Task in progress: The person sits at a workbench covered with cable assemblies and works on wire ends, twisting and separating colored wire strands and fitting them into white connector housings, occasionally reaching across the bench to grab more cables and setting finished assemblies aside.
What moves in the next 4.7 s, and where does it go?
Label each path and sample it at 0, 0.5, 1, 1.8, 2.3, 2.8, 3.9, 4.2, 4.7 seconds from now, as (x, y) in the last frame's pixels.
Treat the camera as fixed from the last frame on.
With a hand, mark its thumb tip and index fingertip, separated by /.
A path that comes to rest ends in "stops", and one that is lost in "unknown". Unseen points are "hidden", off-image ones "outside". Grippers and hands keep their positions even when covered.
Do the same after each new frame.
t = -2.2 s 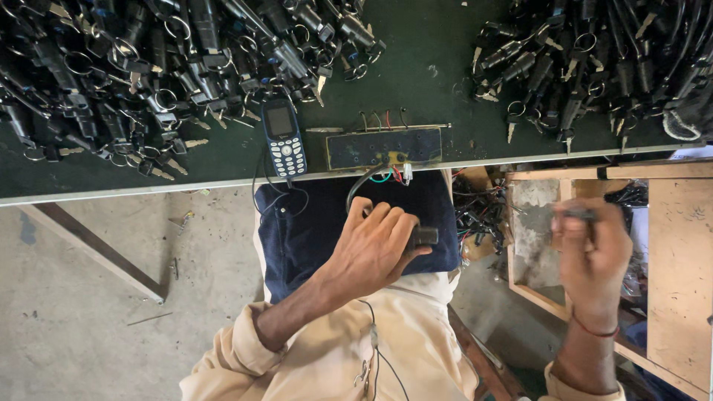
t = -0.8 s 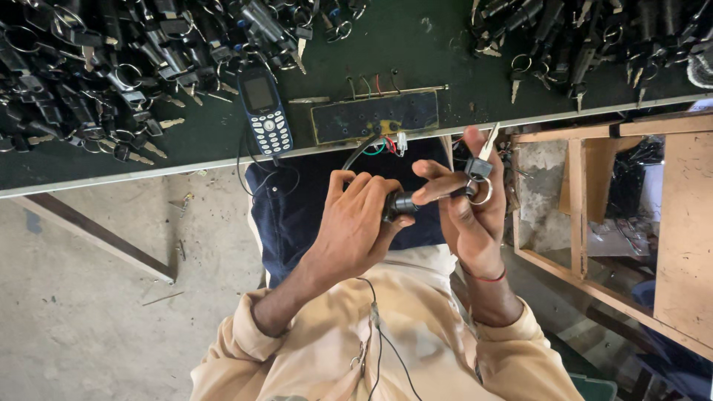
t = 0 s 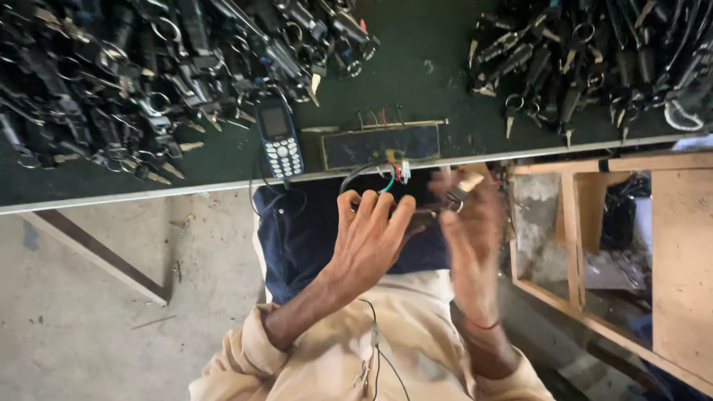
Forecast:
black ignition switch with cable: (410, 217) (430, 230) (429, 238) (409, 224) (418, 225) (443, 260) (452, 267) stops
pair of keys on a ring: (457, 196) hidden hidden hidden hidden hidden (495, 270) stops
left hand: (411, 231)/(411, 205) (407, 239)/(407, 217) (418, 252)/(412, 235) (421, 241)/(402, 217) (415, 240)/(402, 215) (357, 264)/(382, 231) (384, 197)/(389, 195) (383, 199)/(386, 193) (379, 194)/(382, 188)
right hand: (452, 214)/(477, 178) (451, 244)/(437, 209) (430, 266)/(429, 214) (426, 239)/(417, 192) (432, 237)/(423, 198) (465, 274)/(450, 243) (489, 274)/(469, 246) (486, 273)/(467, 245) (480, 273)/(464, 245)

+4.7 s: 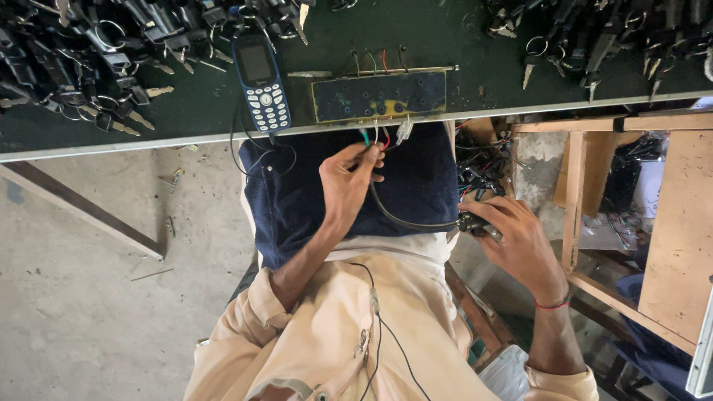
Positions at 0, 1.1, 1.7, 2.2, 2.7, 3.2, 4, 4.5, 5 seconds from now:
black ignition switch with cable: (451, 225) (451, 219) (453, 215) (453, 213) (456, 211) (456, 211) (463, 219) (454, 204) (430, 212)
left hand: (376, 149)/(380, 143) (359, 139)/(358, 137) (365, 135)/(356, 147) (365, 133)/(356, 143) (372, 127)/(356, 144) (370, 137)/(365, 128) (452, 237)/(460, 196) (435, 221)/(445, 194) (433, 224)/(427, 203)
right hand: (479, 236)/(464, 207) (473, 231)/(464, 203) (478, 226)/(470, 195) (479, 225)/(473, 194) (477, 223)/(473, 194) (475, 222)/(470, 193) (470, 230)/(470, 197) (472, 212)/(466, 194) (454, 217)/(437, 189)

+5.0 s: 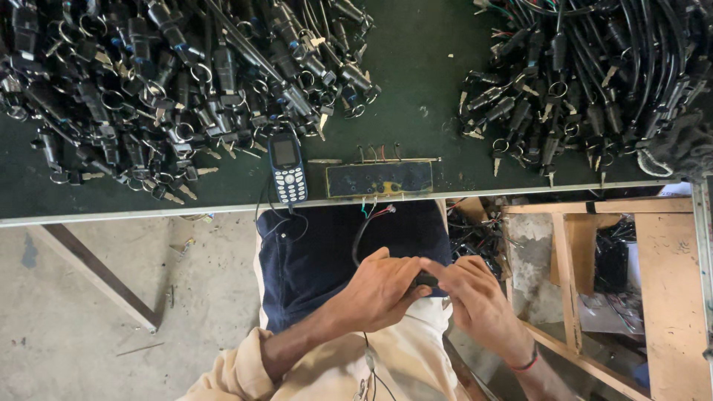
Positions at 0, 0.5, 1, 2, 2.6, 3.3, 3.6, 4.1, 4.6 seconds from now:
black ignition switch with cable: (423, 280) (408, 238) (373, 216) (390, 284) (393, 300) (385, 304) (394, 299) (401, 308) (403, 258)
left hand: (427, 291)/(421, 272) (410, 265)/(412, 237) (372, 229)/(360, 208) (393, 286)/(393, 266) (402, 274)/(383, 271) (388, 287)/(370, 281) (393, 292)/(382, 276) (392, 321)/(403, 264) (354, 275)/(365, 254)
right hand: (446, 285)/(429, 259) (483, 267)/(451, 241) (429, 295)/(416, 283) (406, 288)/(406, 264) (397, 273)/(411, 280) (384, 271)/(395, 276) (402, 282)/(408, 275) (400, 318)/(405, 305) (497, 260)/(481, 244)

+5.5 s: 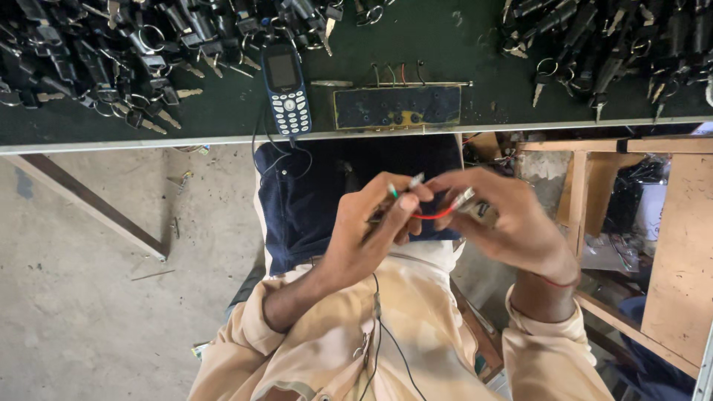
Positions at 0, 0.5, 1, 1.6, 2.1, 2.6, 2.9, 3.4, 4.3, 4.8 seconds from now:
black ignition switch with cable: (412, 212) (416, 218) (411, 221) (412, 225) (413, 226) (409, 225) (408, 224) (408, 227) (418, 239) (361, 241)
left hand: (412, 199)/(422, 196) (422, 217)/(423, 204) (418, 222)/(418, 208) (407, 227)/(412, 210) (424, 227)/(419, 213) (422, 223)/(415, 208) (423, 222)/(420, 206) (418, 224)/(418, 213) (428, 242)/(431, 231) (422, 372)/(444, 362)
right hand: (445, 217)/(439, 181) (436, 194)/(438, 179) (423, 204)/(422, 195) (443, 203)/(433, 195) (445, 200)/(444, 199) (435, 200)/(438, 198) (431, 201)/(437, 200) (435, 207)/(438, 203) (439, 237)/(445, 228) (461, 325)/(490, 333)

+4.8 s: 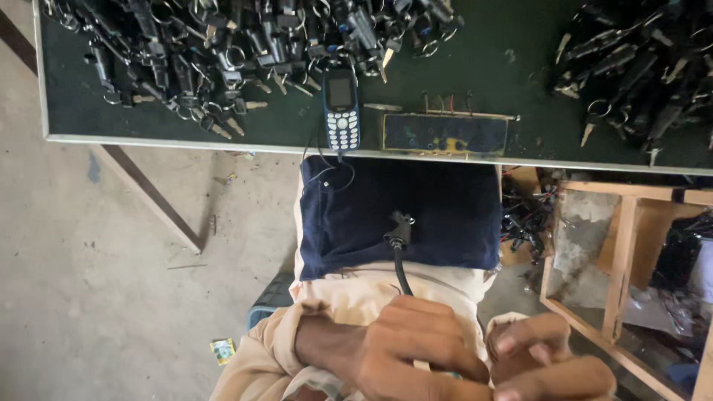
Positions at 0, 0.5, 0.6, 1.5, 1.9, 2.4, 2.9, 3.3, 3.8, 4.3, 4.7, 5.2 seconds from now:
black ignition switch with cable: (399, 258) (458, 295) (463, 306) (451, 306) (421, 288) (426, 214) (420, 209) (391, 211) (420, 225) (429, 231) (432, 231) (436, 233)
pair of keys on a ring: (404, 221) (472, 284) (474, 292) hidden hidden hidden hidden hidden hidden hidden hidden hidden
left hand: (450, 395)/(474, 389) outside outside (392, 399)/outside (452, 313)/(465, 306) (424, 216)/(422, 207) (419, 210)/(417, 203) (397, 208)/(394, 204) (424, 227)/(422, 220) (431, 234)/(429, 229) (443, 236)/(443, 229) (440, 235)/(439, 229)
right hand: (492, 357)/(522, 370) (479, 344)/(499, 347) (478, 348)/(496, 349) (485, 340)/(483, 333) (460, 297)/(450, 288) (461, 375)/(452, 385) (450, 324)/(446, 344) (514, 206)/(473, 197) (533, 165)/(500, 160) (575, 71)/(573, 50) (457, 227)/(461, 217) (495, 77)/(492, 67)

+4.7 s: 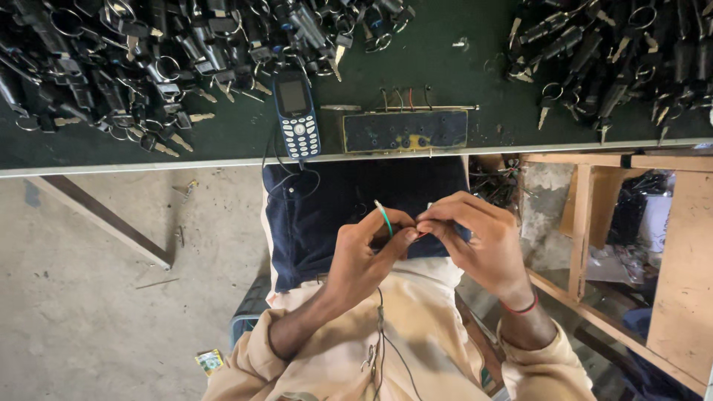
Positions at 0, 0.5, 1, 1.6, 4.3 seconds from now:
black ignition switch with cable: (401, 228) (405, 230) (412, 224) (545, 247) hidden
left hand: (412, 232)/(411, 225) (409, 233)/(407, 226) (411, 228)/(407, 217) (407, 213)/(417, 184) (402, 222)/(406, 213)
right hand: (425, 222)/(427, 212) (448, 64)/(444, 54) (418, 217)/(394, 198) (516, 259)/(497, 250) outside

